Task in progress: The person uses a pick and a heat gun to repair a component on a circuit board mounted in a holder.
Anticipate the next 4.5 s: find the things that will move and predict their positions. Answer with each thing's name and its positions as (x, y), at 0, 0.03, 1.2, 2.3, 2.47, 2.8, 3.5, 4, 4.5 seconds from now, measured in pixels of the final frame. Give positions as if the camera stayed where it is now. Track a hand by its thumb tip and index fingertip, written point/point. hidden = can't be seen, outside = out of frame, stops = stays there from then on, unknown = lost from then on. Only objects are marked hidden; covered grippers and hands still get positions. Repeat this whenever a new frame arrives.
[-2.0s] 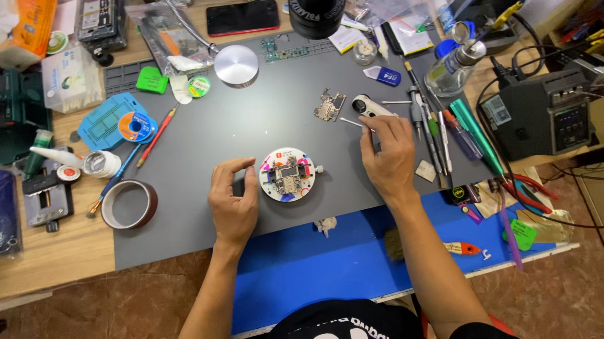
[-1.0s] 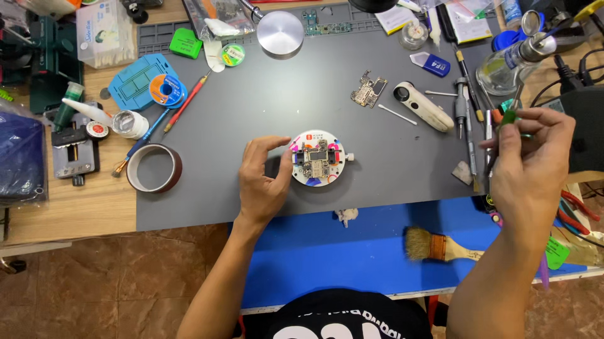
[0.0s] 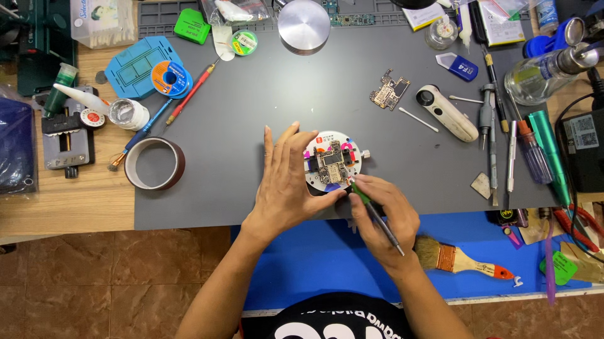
green-grip metal pick: (373, 213) (371, 214) (353, 219) (411, 173) (409, 181) (390, 204) (358, 236) (287, 205) (292, 209)
left hand: (342, 193)/(317, 132) (342, 193)/(317, 132) (341, 192)/(318, 131) (335, 195)/(326, 125) (339, 192)/(317, 122) (333, 192)/(308, 119) (341, 199)/(351, 194) (305, 186)/(308, 169) (312, 191)/(313, 177)
right hand: (349, 192)/(358, 184) (347, 193)/(355, 186) (336, 192)/(340, 187) (393, 166)/(396, 155) (391, 173)/(395, 165) (366, 191)/(376, 185) (337, 215)/(350, 211) (330, 185)/(361, 144) (312, 185)/(353, 143)

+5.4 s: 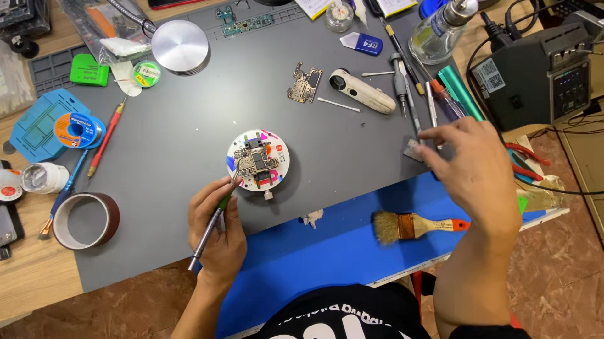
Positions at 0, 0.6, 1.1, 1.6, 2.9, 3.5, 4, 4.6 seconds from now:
small square metal shield plate: (414, 151) (341, 149) (271, 147) (254, 152) (259, 150) (254, 151) stops
right hand: (415, 148)/(424, 137) (407, 144)/(418, 134) (271, 140)/(268, 128) (250, 142)/(246, 140) (255, 155)/(247, 143) (247, 143)/(245, 137) (241, 145)/(238, 143) (245, 152)/(240, 143)

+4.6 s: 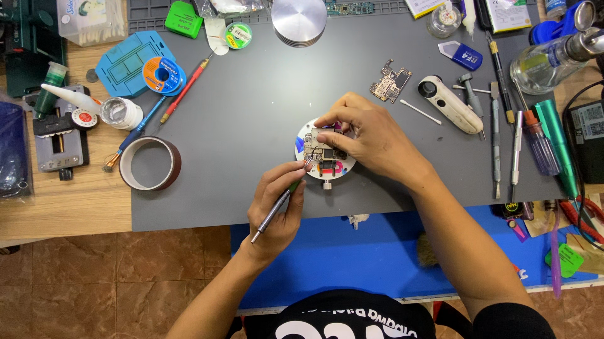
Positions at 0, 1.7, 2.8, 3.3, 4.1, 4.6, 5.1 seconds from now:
green-grip metal pick: (280, 202) (274, 196) (272, 191) (265, 162) (262, 157) (270, 163) (273, 167)
round white holder with circuit board: (326, 149) (326, 149) (326, 128) stops
small square metal shield plate: (323, 137) (326, 114) stops
left hand: (302, 181)/(302, 171) (295, 179)/(296, 169) (293, 175)/(295, 163) (282, 154)/(283, 138) (280, 152)/(282, 138) (289, 155)/(288, 140) (295, 157)/(294, 143)

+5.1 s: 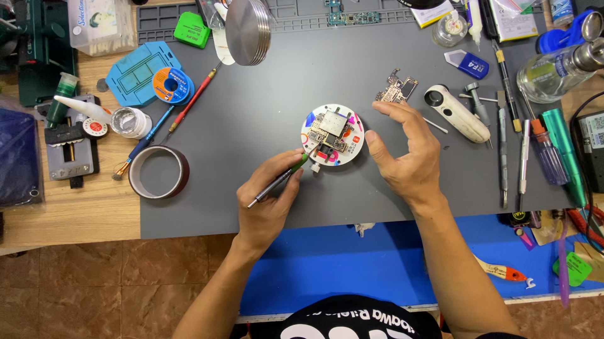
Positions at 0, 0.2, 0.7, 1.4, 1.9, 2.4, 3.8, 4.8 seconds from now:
green-grip metal pick: (281, 178) (283, 179) (284, 178) (279, 174) (269, 168) (271, 170) (264, 167) (260, 165)
left hand: (303, 168)/(302, 154) (303, 169)/(303, 155) (303, 169)/(303, 156) (295, 167)/(293, 153) (286, 164)/(285, 149) (289, 166)/(290, 153) (276, 165)/(274, 150) (274, 162)/(273, 146)
right hand: (367, 130)/(378, 107) (368, 130)/(378, 108) (368, 130)/(377, 109) (369, 130)/(377, 111) (354, 144)/(365, 119) (328, 149)/(328, 135) (368, 143)/(374, 126) unknown

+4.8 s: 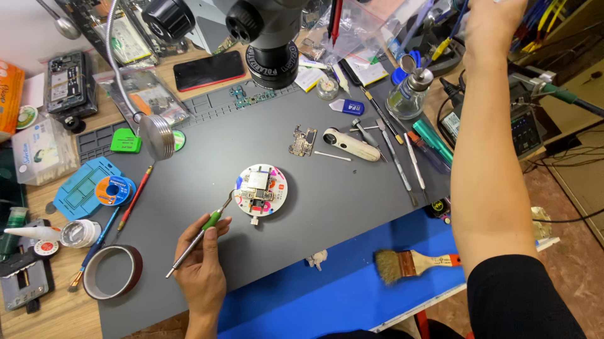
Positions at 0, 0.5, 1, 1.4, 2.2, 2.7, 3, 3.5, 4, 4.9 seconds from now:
green-grip metal pick: (200, 235) (202, 232) (219, 190) (219, 212) (215, 245) (227, 252) (217, 248) (191, 212) (202, 200) (209, 217)
round white holder with circuit board: (261, 190) (261, 190) (257, 193) (259, 194) (254, 195) (254, 195) (254, 195) (254, 195) (261, 193) (264, 206)
black and teal heat gun: hidden hidden (373, 177) (313, 182) (294, 158) (304, 153) (298, 155) (307, 153) (310, 154) (306, 173)
left hand: (211, 230)/(209, 216) (214, 226)/(211, 213) (225, 189)/(229, 177) (227, 210)/(229, 197) (228, 238)/(225, 224) (241, 243)/(240, 230) (228, 239)/(227, 227) (198, 210)/(202, 194) (292, 218)/(235, 189) (291, 223)/(239, 205)

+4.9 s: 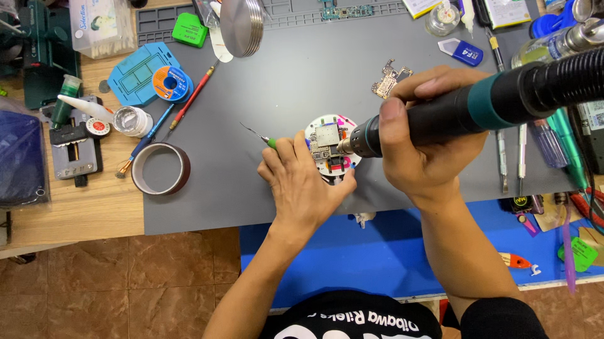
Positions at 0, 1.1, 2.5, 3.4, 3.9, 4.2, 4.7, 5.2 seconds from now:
green-grip metal pick: (267, 140) (269, 175) (277, 182) (274, 182) (268, 186) (271, 187) (281, 191) (277, 190)
black and teal heat gun: (444, 115) (409, 93) (418, 94) (406, 98) (404, 96) (404, 95) (414, 98) (414, 99)
left hand: (352, 172)/(302, 137) (276, 177)/(280, 167) (291, 181)/(288, 174) (291, 182)/(283, 175) (283, 185)/(276, 180) (287, 185)/(279, 180) (300, 189)/(292, 186) (290, 184)/(284, 182)
right hand: (393, 99)/(429, 93) (357, 86)/(387, 71) (369, 89)/(398, 79) (361, 94)/(385, 83) (357, 94)/(382, 81) (361, 94)/(386, 81) (367, 95)/(394, 82) (369, 97)/(393, 84)

